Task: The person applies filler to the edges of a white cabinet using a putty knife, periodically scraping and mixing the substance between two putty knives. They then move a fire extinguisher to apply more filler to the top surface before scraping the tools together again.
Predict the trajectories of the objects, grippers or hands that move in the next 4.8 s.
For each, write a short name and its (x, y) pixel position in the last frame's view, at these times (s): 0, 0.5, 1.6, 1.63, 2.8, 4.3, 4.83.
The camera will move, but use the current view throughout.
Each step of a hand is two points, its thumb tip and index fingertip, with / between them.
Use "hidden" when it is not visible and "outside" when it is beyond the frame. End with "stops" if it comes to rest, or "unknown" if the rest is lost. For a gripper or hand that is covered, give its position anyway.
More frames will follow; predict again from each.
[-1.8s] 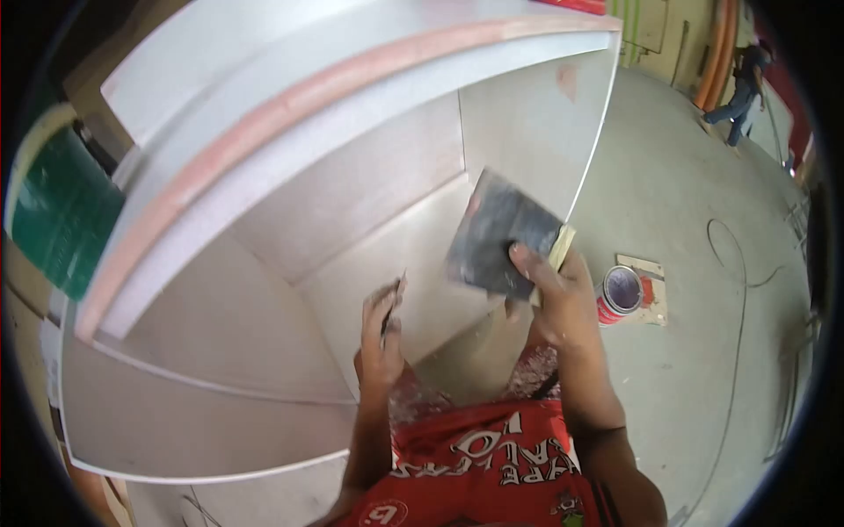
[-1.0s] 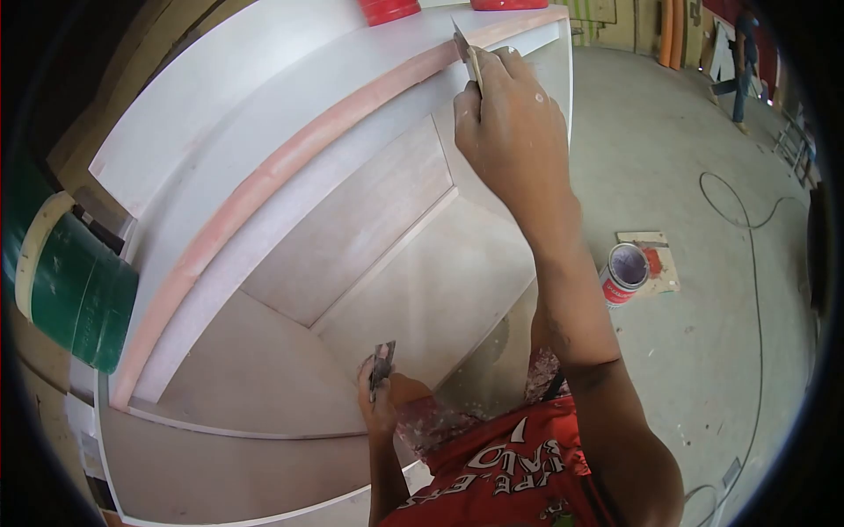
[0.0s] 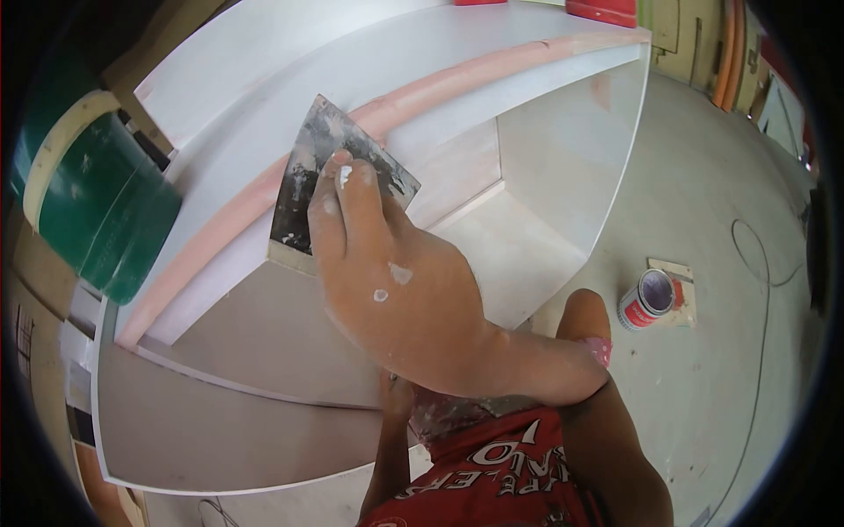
wide metal putty knife with pale yellow grip: (330, 178) (259, 307) (506, 76) (495, 78) (430, 338) (432, 136) (353, 189)
wide metal putty knife with filler-crusted grip: hidden hidden (426, 345) (425, 346) (405, 367) (443, 357) (437, 362)
left hand: (407, 362)/(405, 347) (359, 356)/(375, 338) (383, 341)/(407, 322) (382, 342)/(406, 324) (355, 364)/(381, 335) (404, 355)/(419, 335) (397, 360)/(415, 342)
right hand: (355, 241)/(342, 192) (333, 324)/(296, 279) (510, 122)/(523, 72) (499, 130)/(513, 78) (458, 357)/(417, 329) (490, 138)/(438, 121) (411, 180)/(353, 167)

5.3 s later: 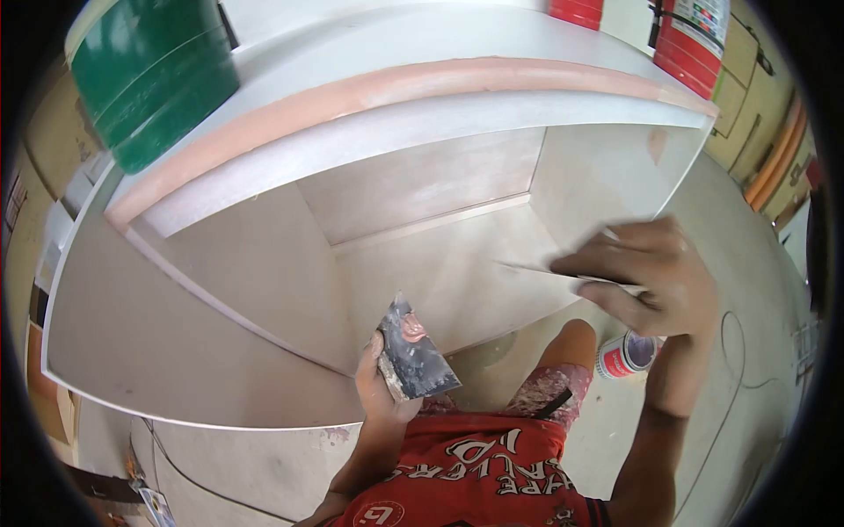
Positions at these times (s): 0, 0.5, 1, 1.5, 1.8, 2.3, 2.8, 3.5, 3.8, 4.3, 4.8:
wide metal putty knife with pale yellow grip: (561, 273) (640, 395) (598, 115) (590, 94) (586, 88) (447, 111) (649, 382) (717, 124) (683, 103) (592, 85) (570, 31)
wide metal putty knife with filler-crusted grip: (414, 353) (460, 338) (451, 341) (449, 342) (451, 342) (509, 378) (508, 370) (496, 353) (491, 354) (477, 356) (460, 359)
left hand: (382, 335)/(406, 317) (428, 323)/(449, 316) (428, 320)/(446, 314) (422, 323)/(439, 316) (424, 324)/(440, 317) (496, 350)/(509, 352) (494, 348)/(503, 348) (477, 331)/(495, 331) (472, 328)/(490, 327) (457, 335)/(475, 334) (435, 335)/(456, 329)
right hand: (604, 292)/(595, 267) (640, 396)/(641, 400) (635, 137)/(639, 120) (618, 117)/(627, 110) (621, 114)/(637, 112) (591, 155)/(577, 133) (639, 381)/(644, 375) (735, 150)/(726, 119) (712, 126)/(694, 95) (643, 112)/(604, 66) (607, 93)/(559, 34)

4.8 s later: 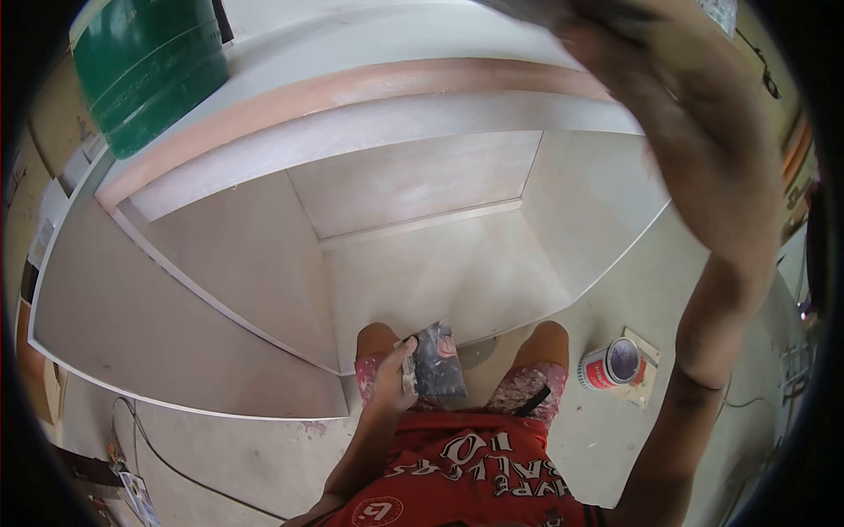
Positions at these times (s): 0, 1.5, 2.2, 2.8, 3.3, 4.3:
wide metal putty knife with pale yellow grip: (547, 12) (574, 95) (463, 277) (669, 115) (496, 123) (577, 100)
wide metal putty knife with filler-crusted grip: (434, 364) (450, 325) (421, 342) (464, 330) (426, 346) (433, 325)
left hand: (410, 338)/(432, 333) (417, 308)/(435, 295) (400, 330)/(414, 307) (421, 309)/(447, 296) (407, 317)/(419, 297) (392, 310)/(423, 295)
right hand: (589, 80)/(535, 16) (556, 154)/(605, 84) (495, 294)/(486, 230) (657, 152)/(683, 112) (478, 177)/(503, 102) (571, 150)/(604, 94)

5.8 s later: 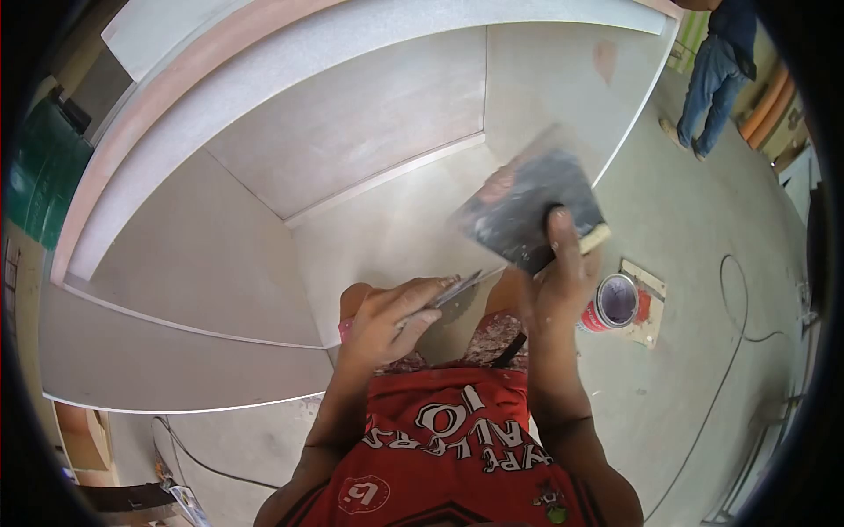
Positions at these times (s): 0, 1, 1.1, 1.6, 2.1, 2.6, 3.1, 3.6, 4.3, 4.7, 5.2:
wide metal putty knife with pale yellow grip: (534, 204) (558, 202) (602, 222) (589, 188) (540, 194) (625, 114) (576, 29) (584, 10) (625, 32) (649, 37) outside
wide metal putty knife with filler-crusted grip: (448, 292) (517, 278) (517, 262) (494, 154) (459, 171) (418, 233) (415, 247) (415, 248) (419, 242) (427, 235) (417, 244)
left hand: (427, 310)/(433, 268) (492, 260)/(496, 245) (492, 243)/(498, 232) (490, 183)/(476, 131) (457, 196)/(450, 147) (421, 249)/(421, 216) (412, 264)/(411, 234) (415, 265)/(416, 240) (420, 260)/(416, 234) (425, 256)/(422, 229) (414, 265)/(413, 238)
right hand: (547, 226)/(541, 201) (578, 209)/(561, 215) (611, 215)/(589, 210) (613, 179)/(585, 170) (563, 187)/(544, 178) (604, 125)/(608, 61) (594, 64)/outside (603, 52)/outside (637, 64)/(629, 16) (650, 72)/(650, 16) (558, 36)/outside

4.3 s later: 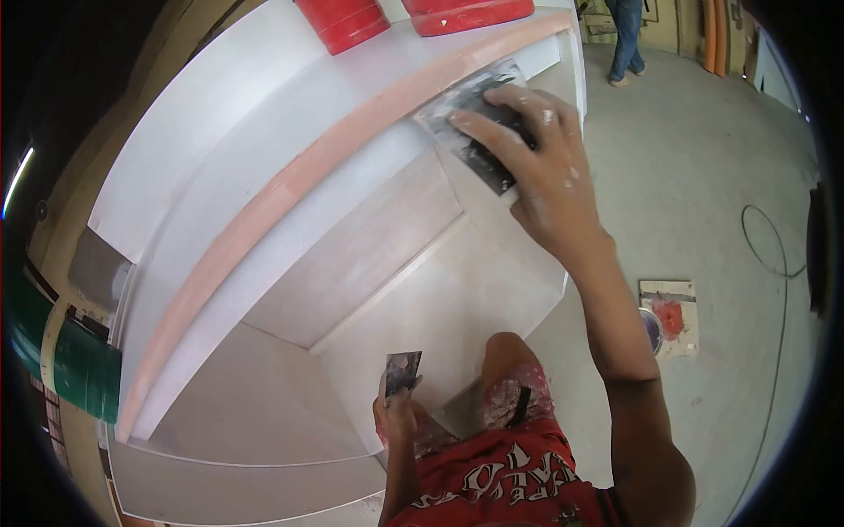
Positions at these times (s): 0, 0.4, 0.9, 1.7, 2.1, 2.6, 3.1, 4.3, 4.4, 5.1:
wide metal putty knife with pale yellow grip: (480, 126) (516, 106) (372, 162) (430, 298) (399, 125) (282, 307) (517, 190) (445, 322) (499, 233) (393, 216)
wide metal putty knife with filler-crusted grip: (401, 373) (405, 367) (401, 375) (360, 407) (374, 385) (363, 402) (370, 404) (393, 411) (396, 396) (402, 384)
left hand: (405, 389)/(398, 366) (406, 387)/(400, 362) (401, 394)/(397, 370) (311, 391)/(331, 370) (334, 380)/(358, 363) (333, 391)/(350, 371) (324, 390)/(341, 368) (350, 395)/(373, 377) (348, 387)/(376, 363) (363, 374)/(386, 357)
right hand: (519, 149)/(466, 110) (542, 143)/(496, 83) (385, 212)/(365, 134) (478, 326)/(403, 294) (423, 175)/(405, 87) (313, 326)/(271, 263) (528, 218)/(492, 143) (487, 337)/(422, 322) (542, 268)/(466, 234) (483, 199)/(363, 189)

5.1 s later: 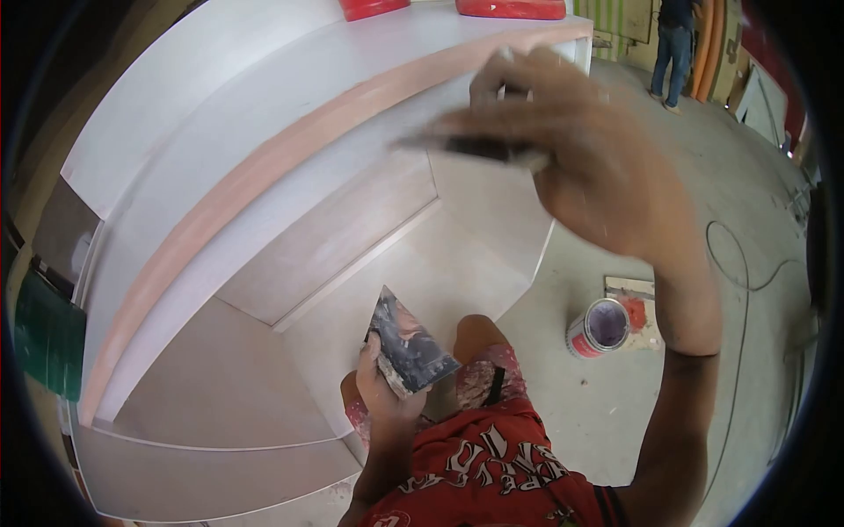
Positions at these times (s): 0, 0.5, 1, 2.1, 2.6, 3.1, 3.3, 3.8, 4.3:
wide metal putty knife with pale yellow grip: (472, 145) (550, 181) (518, 55) (466, 364) (545, 233) (446, 88) (355, 145) (362, 442) (447, 394)
wide metal putty knife with filler-crusted grip: (407, 345) (352, 370) (380, 358) (365, 405) (329, 409) (340, 402) (340, 401) (336, 389) (362, 387)
left hand: (366, 335)/(391, 317) (306, 361)/(319, 325) (343, 355)/(365, 338) (331, 388)/(352, 372) (296, 398)/(321, 382) (315, 395)/(327, 382) (314, 396)/(326, 385) (311, 397)/(331, 381) (323, 397)/(341, 362)
right hand: (549, 144)/(454, 114) (599, 221)/(521, 174) (583, 62)/(507, 23) (462, 351)/(468, 355) (545, 256)/(557, 232) (457, 138)/(457, 62) (373, 203)/(365, 121) (393, 451)/(330, 447) (480, 387)/(470, 378)

